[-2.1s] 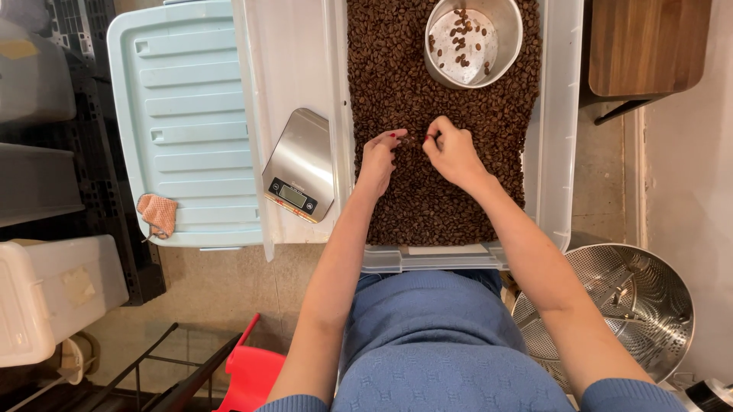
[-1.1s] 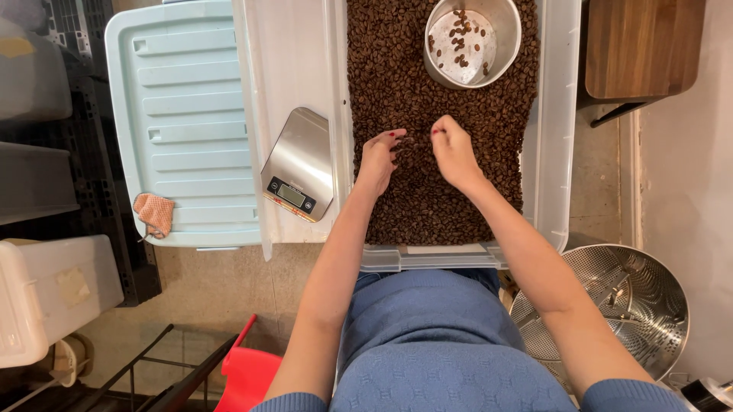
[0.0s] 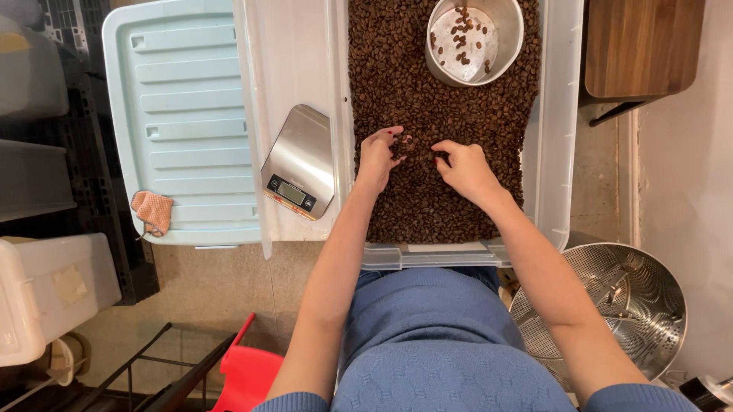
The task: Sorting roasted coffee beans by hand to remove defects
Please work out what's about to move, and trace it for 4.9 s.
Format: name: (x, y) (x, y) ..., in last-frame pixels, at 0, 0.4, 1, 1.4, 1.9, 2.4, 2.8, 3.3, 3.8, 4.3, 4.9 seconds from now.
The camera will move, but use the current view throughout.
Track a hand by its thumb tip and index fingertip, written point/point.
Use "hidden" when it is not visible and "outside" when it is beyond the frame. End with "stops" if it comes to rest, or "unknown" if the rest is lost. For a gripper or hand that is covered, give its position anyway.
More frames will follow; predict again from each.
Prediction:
left hand: (390, 133)/(406, 126) (389, 134)/(403, 129) (388, 135)/(401, 129) (387, 132)/(400, 128) (389, 136)/(401, 133) (391, 137)/(402, 134) (407, 141)/(403, 140) (387, 133)/(390, 121) (405, 175)/(379, 182) (385, 163)/(406, 169) (386, 161)/(401, 170)
right hand: (441, 161)/(432, 152) (418, 152)/(412, 146) (432, 146)/(418, 149) (456, 134)/(454, 141) (436, 161)/(427, 157) (437, 152)/(432, 154) (480, 105)/(476, 108) (491, 72)/(481, 74) (483, 174)/(487, 183) (436, 157)/(448, 153) (482, 125)/(482, 113)

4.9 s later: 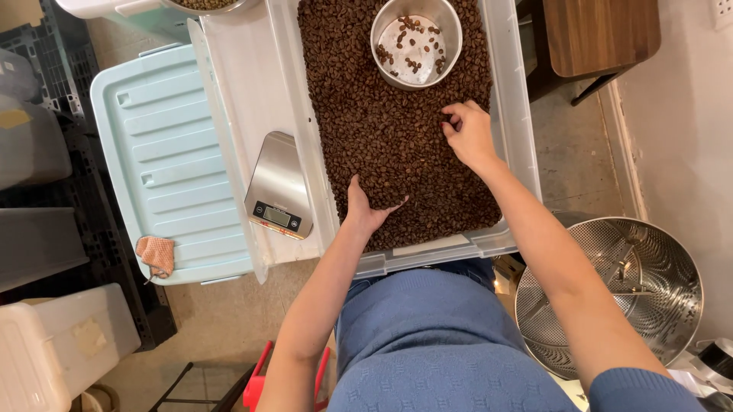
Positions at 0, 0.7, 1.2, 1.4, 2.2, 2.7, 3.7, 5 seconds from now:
right hand: (446, 122)/(444, 111) (447, 123)/(447, 115) (447, 119)/(445, 115) (445, 112)/(441, 109) (447, 114)/(443, 115) (423, 134)/(420, 128) (420, 172)/(411, 168) (426, 163)/(413, 165)

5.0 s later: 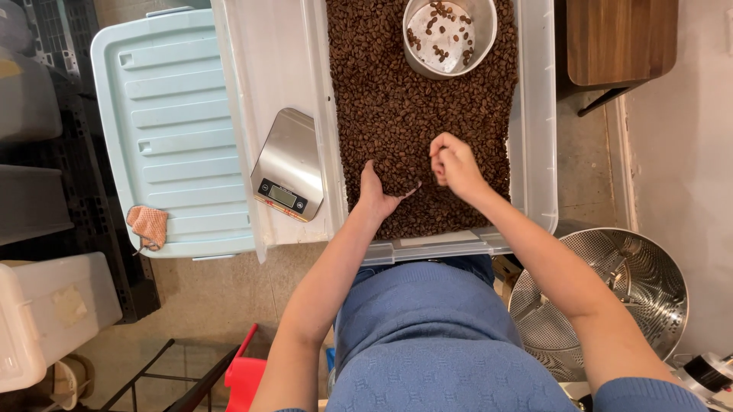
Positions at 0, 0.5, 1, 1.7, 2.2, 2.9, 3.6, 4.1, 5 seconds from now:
left hand: (375, 157)/(397, 157) (374, 156)/(393, 158) (374, 157)/(395, 157) (374, 157)/(394, 158) (372, 164)/(387, 170) stops
right hand: (443, 156)/(430, 156) (416, 129)/(408, 123) (414, 130)/(410, 123) (404, 132)/(396, 120) (448, 149)/(449, 133) (422, 132)/(414, 128) (408, 126)/(404, 126) (419, 145)/(408, 151) (429, 145)/(419, 151)

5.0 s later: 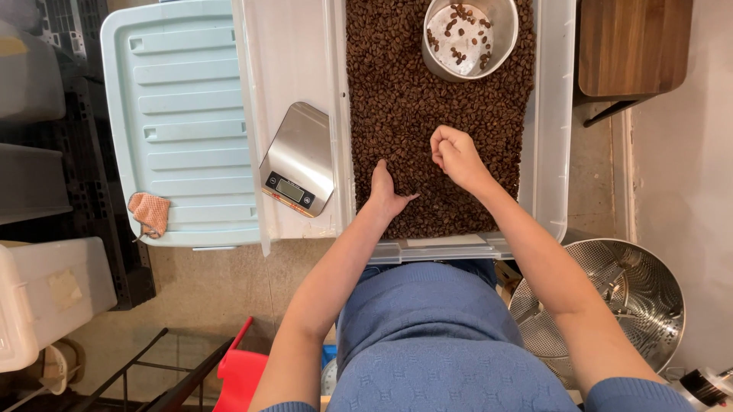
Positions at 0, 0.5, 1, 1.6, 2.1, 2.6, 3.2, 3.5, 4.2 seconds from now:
right hand: (441, 147)/(431, 152) (420, 173)/(410, 166) (436, 159)/(432, 165) (500, 130)/(497, 121) (496, 129)/(497, 124) (488, 127)/(486, 120) (508, 127)/(502, 132) (482, 130)/(472, 126) (466, 131)/(463, 124)

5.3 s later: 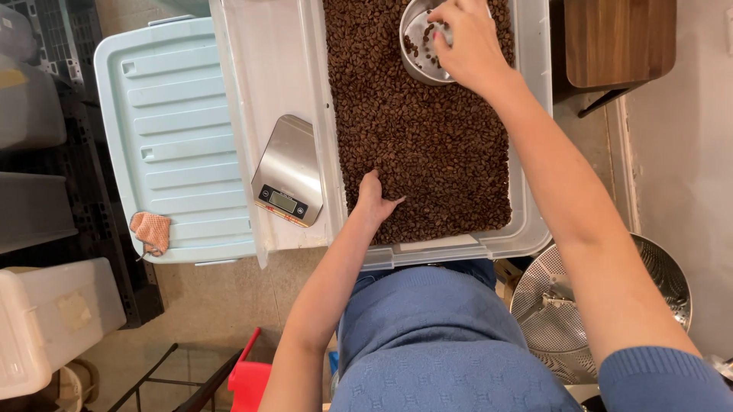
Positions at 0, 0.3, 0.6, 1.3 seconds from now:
left hand: (376, 176)/(388, 166) (379, 169)/(384, 166) (384, 163)/(384, 168) (381, 169)/(395, 162)
right hand: (439, 34)/(431, 27) (474, 116)/(460, 115) (446, 151)/(439, 145) (466, 152)/(460, 158)

